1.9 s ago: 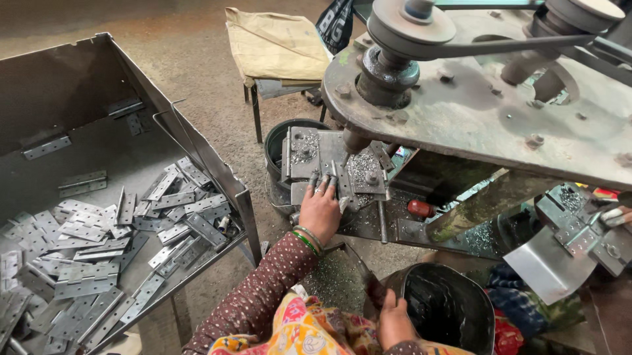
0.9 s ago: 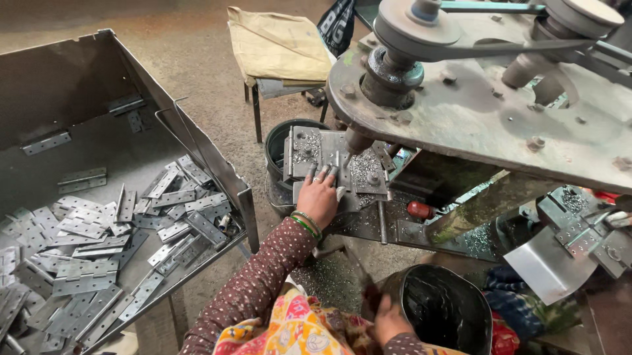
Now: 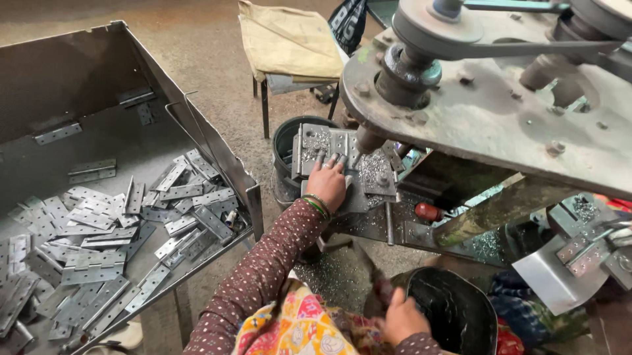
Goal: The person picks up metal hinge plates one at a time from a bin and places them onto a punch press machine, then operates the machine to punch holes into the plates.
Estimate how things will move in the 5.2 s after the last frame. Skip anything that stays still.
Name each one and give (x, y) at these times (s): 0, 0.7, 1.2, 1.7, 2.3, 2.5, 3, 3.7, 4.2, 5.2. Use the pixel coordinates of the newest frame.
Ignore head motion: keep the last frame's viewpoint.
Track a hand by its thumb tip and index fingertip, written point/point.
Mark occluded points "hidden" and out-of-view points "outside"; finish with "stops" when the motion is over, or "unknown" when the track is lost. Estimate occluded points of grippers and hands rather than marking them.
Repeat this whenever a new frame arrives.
press lever with cloth-wrapped grip: (377, 278) (386, 277) (385, 277) (391, 281) (386, 273) (384, 273) (379, 287) (384, 272) (384, 270) (385, 277)
steel hinge plate: (345, 151) (353, 150) (353, 150) (353, 150) (353, 150) (353, 150) (353, 140) hidden hidden hidden
steel hinge plate: (146, 290) (146, 290) (121, 269) (133, 235) (358, 196) (358, 192) (358, 175) (355, 163) (354, 153) (358, 197)
left hand: (349, 179)/(342, 177) (172, 259)/(162, 243) (157, 273)/(156, 262) (156, 251)/(151, 232) (353, 225)/(342, 207) (355, 216)/(354, 195) (351, 197)/(350, 181) (345, 193)/(345, 188) (346, 187)/(343, 186) (365, 217)/(366, 208)
right hand: (385, 317)/(401, 291) (382, 295)/(391, 288) (378, 290)/(387, 286) (391, 301)/(409, 288) (391, 306)/(408, 285) (389, 306)/(407, 286) (378, 322)/(392, 300) (385, 314)/(409, 295) (386, 322)/(411, 297) (389, 306)/(412, 294)

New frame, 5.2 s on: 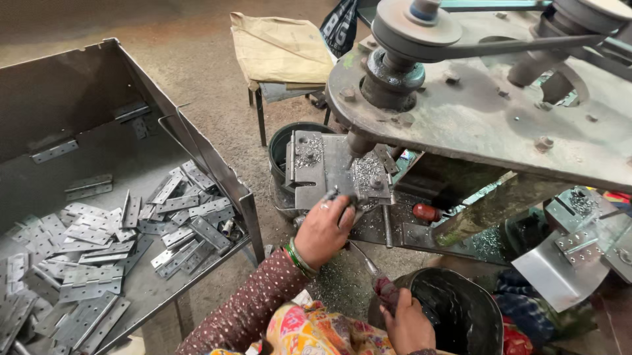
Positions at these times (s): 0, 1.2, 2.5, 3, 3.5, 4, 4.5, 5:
press lever with cloth-wrapped grip: (378, 278) (375, 278) (377, 281) (373, 287) (376, 292) (385, 275) (389, 287) (384, 285)
steel hinge plate: (338, 200) (341, 179) (342, 171) (339, 162) (341, 152) stops
steel hinge plate: (90, 283) (90, 283) (90, 283) (90, 283) (90, 283) (90, 283) (92, 274) (191, 226)
left hand: (352, 220)/(353, 211) (337, 206)/(332, 198) (341, 195)/(338, 195) (335, 188)/(333, 188) (343, 186)/(339, 186) (192, 225)/(178, 222) (111, 273)/(90, 262) (189, 243)/(201, 227)
right hand: (383, 307)/(405, 294) (378, 316)/(396, 292) (377, 324)/(398, 297) (374, 326)/(396, 300) (380, 322)/(398, 299) (374, 297)/(386, 271) (375, 296)/(392, 275) (385, 307)/(405, 293)

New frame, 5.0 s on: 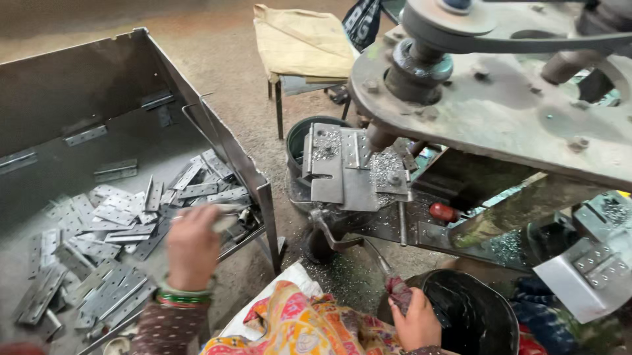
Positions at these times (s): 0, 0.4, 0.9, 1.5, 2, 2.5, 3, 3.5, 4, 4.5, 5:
press lever with cloth-wrapped grip: (392, 280) (389, 269) (387, 278) (383, 289) (382, 288) (383, 287) (387, 268) (383, 288) (395, 274) stops
steel hinge plate: (355, 150) (355, 150) (355, 150) (354, 145) (355, 129) hidden hidden hidden hidden hidden hidden
steel hinge plate: (209, 212) (357, 184) (359, 176) (354, 179) (356, 167) (357, 160) (355, 143) (356, 151) (358, 203) (348, 181) (356, 185)
left hand: (207, 228)/(219, 213) (362, 215)/(369, 199) (359, 204)/(355, 190) (352, 201)/(349, 191) (356, 190)/(351, 185) (351, 187)/(349, 182) (354, 179)/(350, 178) (354, 178)/(349, 177) (351, 223)/(351, 206) (360, 198)/(360, 182) (361, 211)/(355, 193)
right hand: (392, 302)/(412, 289) (396, 305)/(412, 286) (390, 309)/(408, 287) (376, 316)/(396, 301) (378, 319)/(399, 299) (378, 328)/(403, 294) (388, 314)/(410, 288) (377, 325)/(399, 301) (393, 303)/(416, 291) (396, 308)/(415, 290) (397, 310)/(416, 289)

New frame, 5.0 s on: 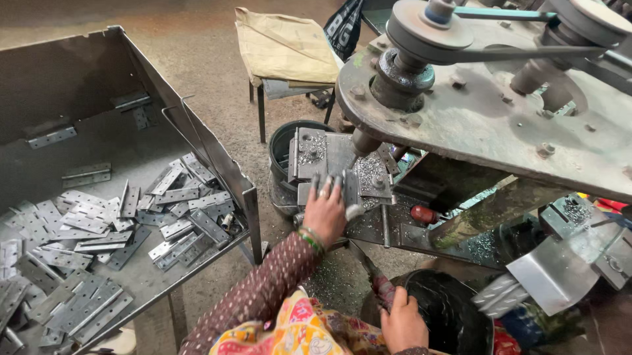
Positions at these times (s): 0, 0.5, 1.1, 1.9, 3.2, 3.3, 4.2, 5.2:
press lever with cloth-wrapped grip: (377, 277) (370, 286) (376, 276) (366, 284) hidden hidden (380, 279) (376, 290)
steel hinge plate: (340, 187) (340, 182) (338, 170) (339, 154) (346, 155) (346, 155) (346, 155) (347, 144)
steel hinge plate: (98, 311) (98, 311) (98, 311) (98, 311) (70, 309) (73, 305) (352, 199) (351, 181)
left hand: (345, 214)/(339, 196) (346, 203)/(329, 204) (335, 199)/(330, 196) (338, 187)/(330, 187) (99, 301)/(93, 283) (102, 301)/(93, 282) (353, 224)/(344, 212) (347, 205)/(344, 192)
right hand: (381, 311)/(400, 290) (369, 320)/(389, 299) (374, 322)/(401, 289) (359, 322)/(385, 290) unknown

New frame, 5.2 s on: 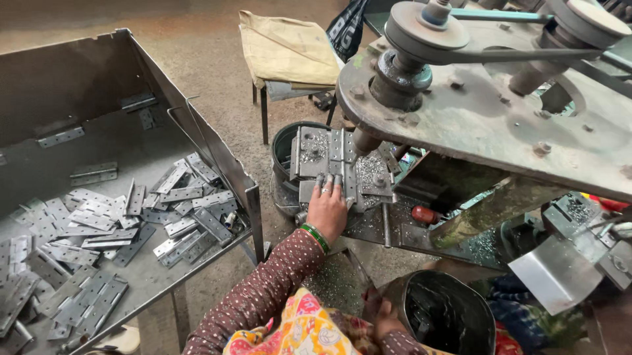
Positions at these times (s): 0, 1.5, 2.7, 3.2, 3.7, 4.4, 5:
press lever with cloth-wrapped grip: (370, 290) (370, 287) (376, 280) (374, 278) (373, 274) (371, 277) (371, 287)
steel hinge plate: (343, 180) (340, 153) (330, 184) (340, 180) (339, 172) (340, 158) (341, 158)
left hand: (341, 205)/(338, 192) (338, 187)/(334, 186) (330, 201)/(329, 179) (340, 203)/(337, 196) (338, 200)/(335, 198) (339, 190)/(337, 188) (336, 193)/(335, 187)
right hand: (365, 322)/(386, 307) (369, 322)/(389, 297) (379, 311)/(399, 297) (376, 315)/(395, 299) (379, 324)/(401, 295) (372, 320)/(395, 289) (369, 328)/(392, 294)

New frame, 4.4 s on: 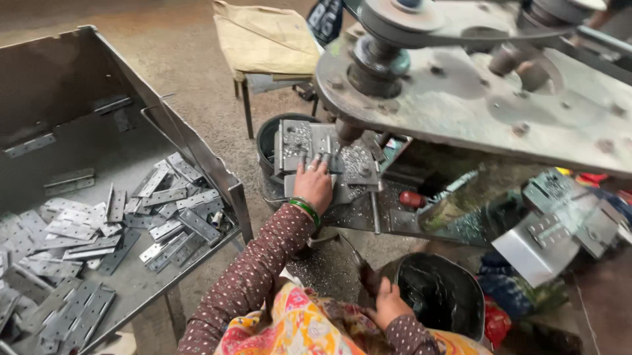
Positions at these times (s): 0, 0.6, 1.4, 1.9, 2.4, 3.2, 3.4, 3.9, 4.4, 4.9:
press lever with cloth-wrapped grip: (364, 269) (365, 279) (371, 272) (379, 272) (388, 272) (376, 271) (377, 271) (374, 279) (370, 282) (368, 283)
steel hinge plate: (327, 153) (328, 153) (327, 149) (332, 154) (332, 154) (332, 154) (332, 154) (333, 142) (332, 139) (330, 132)
steel hinge plate: (75, 306) (75, 306) (75, 306) (75, 306) (70, 301) (325, 189) (334, 193) (336, 175) (335, 173) (336, 165)
left hand: (328, 185)/(326, 183) (325, 188)/(323, 182) (329, 183)/(327, 183) (155, 251)/(144, 247) (61, 300)/(60, 293) (336, 216)/(334, 195) (335, 222)/(325, 206) (336, 198)/(333, 183) (335, 200)/(331, 191) (333, 193)/(331, 191)

